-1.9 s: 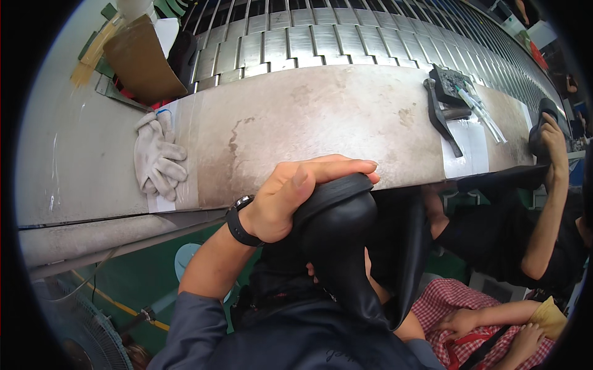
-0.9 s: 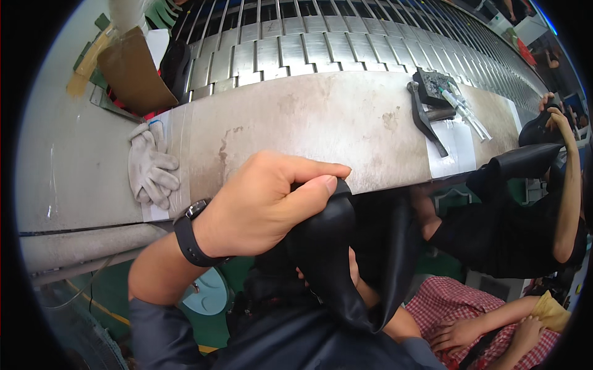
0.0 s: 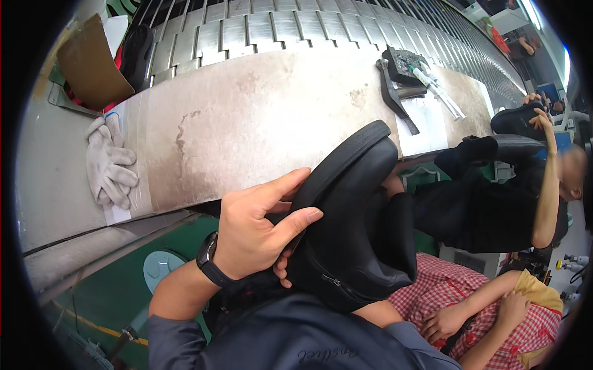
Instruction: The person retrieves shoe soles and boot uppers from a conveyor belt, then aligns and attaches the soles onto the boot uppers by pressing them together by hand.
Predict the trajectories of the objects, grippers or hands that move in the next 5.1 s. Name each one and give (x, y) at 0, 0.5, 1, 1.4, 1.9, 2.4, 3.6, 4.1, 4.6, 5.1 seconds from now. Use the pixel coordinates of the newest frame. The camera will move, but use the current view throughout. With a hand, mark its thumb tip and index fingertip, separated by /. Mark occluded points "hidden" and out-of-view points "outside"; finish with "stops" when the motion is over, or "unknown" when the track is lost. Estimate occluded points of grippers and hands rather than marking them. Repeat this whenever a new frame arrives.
tall black leather boot upper: (345, 245) (347, 241) (345, 243) (334, 255) (333, 251) (338, 272) (297, 62) (298, 68) (294, 71) (291, 66)
black rubber boot sole: (315, 185) (317, 191) (310, 195) (298, 185) (290, 202) (320, 169) (363, 59) (359, 52) (352, 58) (351, 59)
left hand: (314, 209)/(306, 171) (319, 211)/(310, 176) (323, 180)/(307, 162) (318, 190)/(283, 175) (321, 144)/(291, 172) (305, 86)/(358, 155) (332, 112)/(273, 18) (324, 108)/(269, 16) (320, 109)/(263, 22) (317, 111)/(262, 17)
right hand: (319, 238)/(293, 244) (358, 208)/(330, 208) (335, 218)/(312, 219) (290, 272)/(280, 274) (299, 257)/(279, 268) (362, 216)/(313, 218) outside outside outside outside

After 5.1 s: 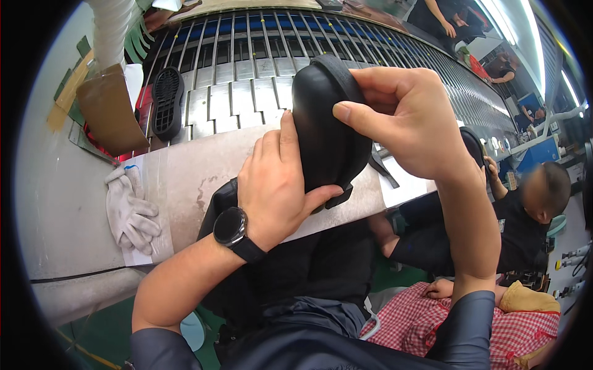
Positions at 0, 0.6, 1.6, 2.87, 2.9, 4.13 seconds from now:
tall black leather boot upper: (315, 157) (292, 162) (279, 186) (278, 159) stops
black rubber boot sole: (359, 153) (325, 119) (311, 131) (312, 127) (313, 128) (315, 140)
left hand: (329, 185)/(288, 106) (315, 170)/(275, 104) (300, 161)/(277, 103) (301, 170)/(255, 109) (301, 170)/(255, 108) (302, 180)/(257, 111)
right hand: (341, 106)/(336, 91) (310, 127)/(325, 59) (308, 140)/(306, 115) (288, 63)/(314, 102) (287, 64)/(313, 103) (267, 72)/(303, 85)

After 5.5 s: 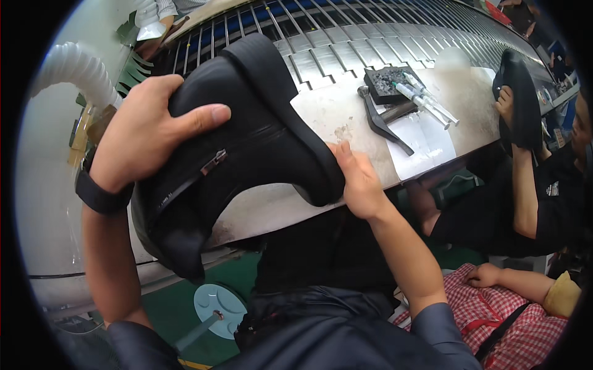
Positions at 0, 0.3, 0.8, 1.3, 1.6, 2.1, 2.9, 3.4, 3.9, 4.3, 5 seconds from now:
tall black leather boot upper: (227, 148) (234, 142) (233, 147) (237, 145) (233, 143) (236, 144) (231, 145) (232, 141) (234, 146) (238, 155) (323, 271)
black rubber boot sole: (295, 120) (307, 120) (300, 119) (306, 123) (298, 117) (308, 125) (308, 124) (306, 120) (311, 119) (316, 109) (397, 262)
left hand: (224, 112)/(179, 114) (238, 104)/(191, 101) (225, 115)/(195, 97) (231, 100)/(205, 93) (230, 103)/(202, 92) (251, 112)/(233, 76) (248, 110)/(232, 79) (258, 113)/(231, 78) (267, 120)/(224, 76) (275, 138)/(224, 77) (314, 311)/(286, 249)
right hand: (334, 145)/(303, 143) (298, 64)/(288, 75) (294, 30)/(273, 31) (335, 119)/(309, 116) (308, 133)/(315, 126) (273, 10)/(257, 29) (327, 29)/(300, 27) (287, 17)/(270, 29) (288, 20)/(268, 31) (305, 24)/(280, 31) (401, 305)/(390, 159)

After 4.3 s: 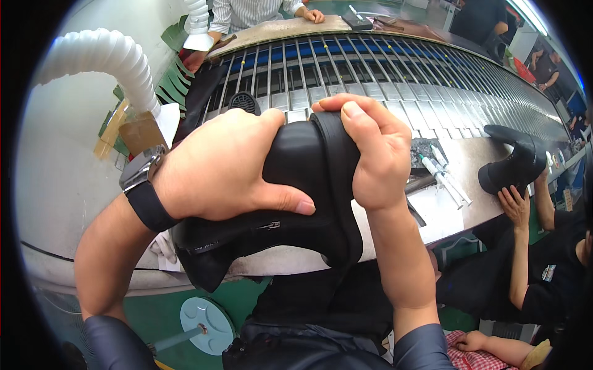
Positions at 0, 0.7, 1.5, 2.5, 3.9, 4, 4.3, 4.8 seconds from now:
tall black leather boot upper: (269, 217) (325, 326) (290, 349) (266, 233) (273, 234) (275, 235) (276, 241) (272, 238)
black rubber boot sole: (343, 190) (382, 330) (338, 355) (351, 220) (364, 214) (365, 211) (366, 215) (363, 230)
left hand: (303, 207)/(265, 136) (308, 352)/(297, 304) (284, 339)/(268, 325) (314, 253)/(311, 224) (362, 277)/(329, 201) stops
right hand: (348, 106)/(324, 105) (379, 359)/(393, 261) outside/(332, 349) (354, 248)/(362, 216) (371, 246)/(355, 234) (370, 241)/(359, 234) (362, 238)/(365, 238) (357, 249)/(365, 258)

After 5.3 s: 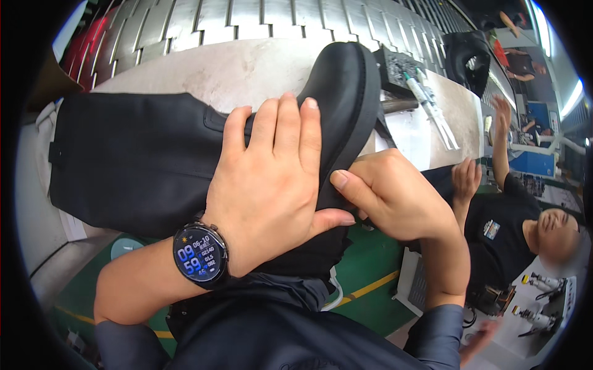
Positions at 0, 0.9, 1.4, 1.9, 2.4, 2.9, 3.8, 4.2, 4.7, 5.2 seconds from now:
tall black leather boot upper: (208, 162) (201, 153) (185, 140) (282, 23) (363, 28) (274, 55) (241, 107) (252, 101) (255, 95) (263, 134)
black rubber boot sole: (350, 153) (355, 146) (319, 133) (396, 69) (397, 69) (319, 146) (269, 200) (267, 201) (240, 192) (232, 230)
left hand: (333, 212)/(305, 104) (338, 185)/(312, 105) (205, 214)/(227, 164) unknown
right hand: (333, 177)/(360, 196) (356, 28)/(355, 27) (279, 230)/(353, 138) unknown

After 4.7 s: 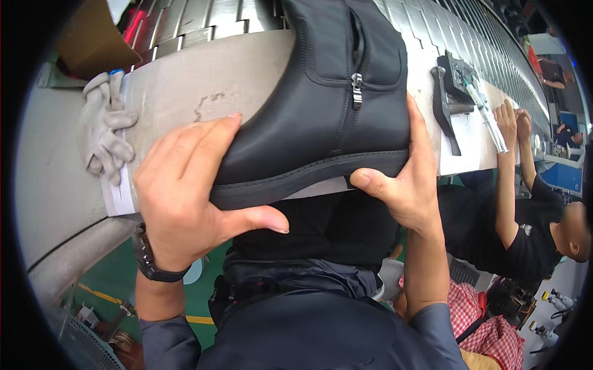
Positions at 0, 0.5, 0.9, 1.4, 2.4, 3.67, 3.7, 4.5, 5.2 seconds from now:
tall black leather boot upper: (334, 83) (341, 118) (323, 240) (314, 238) (343, 222) (464, 13) stops
black rubber boot sole: (320, 173) (308, 204) (192, 148) (231, 145) (264, 145) (446, 5) stops
left hand: (283, 223)/(233, 115) (268, 233)/(219, 138) (189, 151)/(145, 94) (264, 214)/(197, 101) (243, 173)/(248, 127) (265, 163)/(252, 155) (262, 164)/(247, 159) (251, 152)/(227, 162) (297, 142)/(277, 156)
right hand: (346, 173)/(403, 89) (392, 183)/(376, 119) (318, 276)/(322, 222) (277, 256)/(273, 215) (292, 277)/(290, 250) (388, 30)/(398, 29) (375, 44)/(385, 37) (332, 107)/(332, 113) (380, 124)/(379, 123)

